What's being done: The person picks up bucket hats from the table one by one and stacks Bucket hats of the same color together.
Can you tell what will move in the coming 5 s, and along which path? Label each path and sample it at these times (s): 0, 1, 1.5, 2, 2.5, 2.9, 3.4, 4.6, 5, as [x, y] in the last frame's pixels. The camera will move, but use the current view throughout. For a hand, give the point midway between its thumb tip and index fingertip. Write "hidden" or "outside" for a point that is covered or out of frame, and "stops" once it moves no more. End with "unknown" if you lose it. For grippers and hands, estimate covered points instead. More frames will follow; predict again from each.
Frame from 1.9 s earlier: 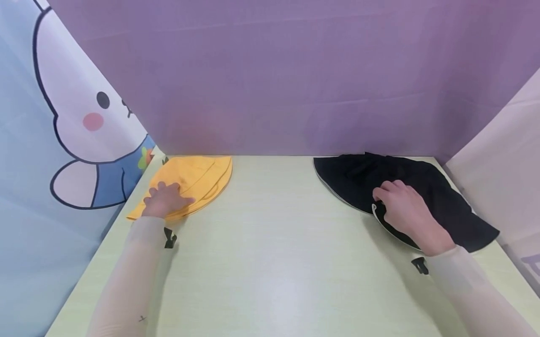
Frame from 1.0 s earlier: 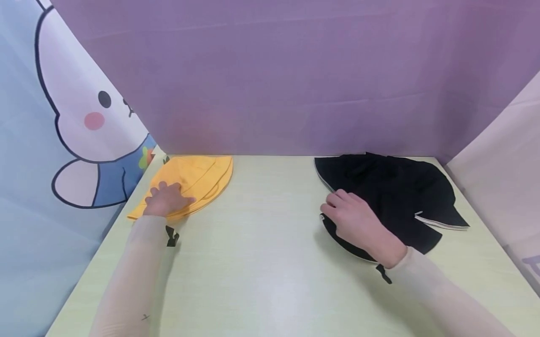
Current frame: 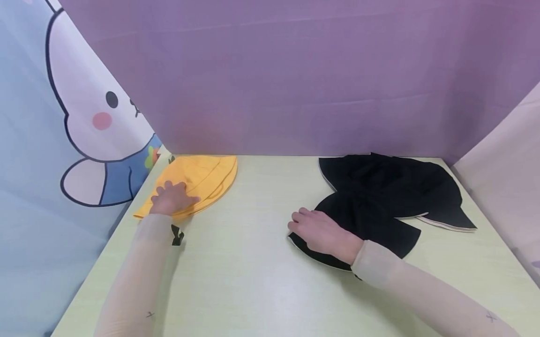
black bucket hat: [357, 229] [355, 231] [355, 231] [355, 232] [355, 232] [355, 232] [355, 231] [299, 218] [293, 218]
left hand: [190, 193] [191, 193] [191, 193] [243, 196] [297, 226] [300, 231] [299, 230] [244, 208] [238, 213]
right hand: [300, 232] [401, 224] [403, 228] [406, 228] [406, 228] [406, 228] [406, 228] [351, 218] [343, 219]

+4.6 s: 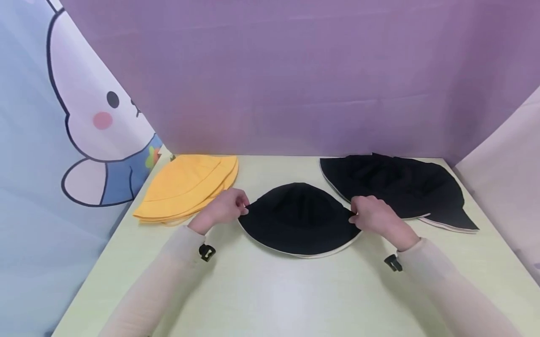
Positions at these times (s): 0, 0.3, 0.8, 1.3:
left hand: [244, 209] [238, 213] [236, 218] [237, 217]
right hand: [352, 219] [345, 220] [339, 222] [349, 218]

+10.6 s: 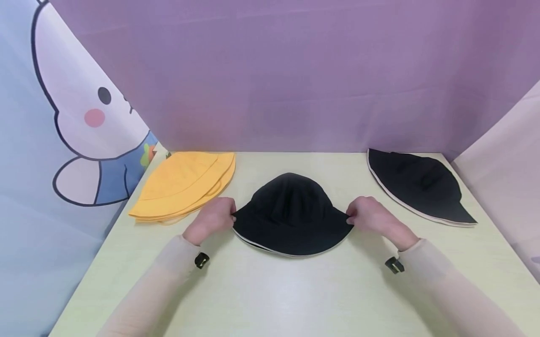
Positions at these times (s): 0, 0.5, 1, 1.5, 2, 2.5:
black bucket hat: [417, 186] [417, 186] [422, 185] [422, 185] [419, 184] [398, 183]
right hand: [347, 221] [361, 199] [384, 183] [383, 183] [380, 185] [374, 197]

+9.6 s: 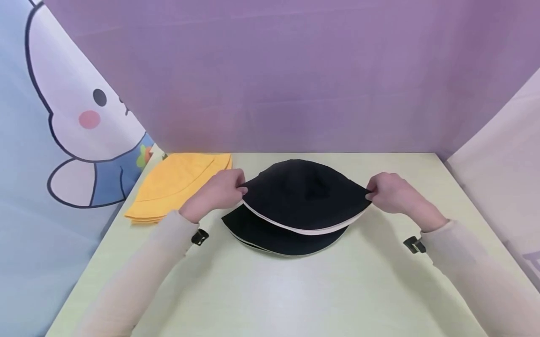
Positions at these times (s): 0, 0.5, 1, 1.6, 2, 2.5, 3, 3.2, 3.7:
black bucket hat: hidden [289, 203] [287, 209] [288, 211] [288, 212] [288, 212] [289, 212] [289, 212] [300, 207]

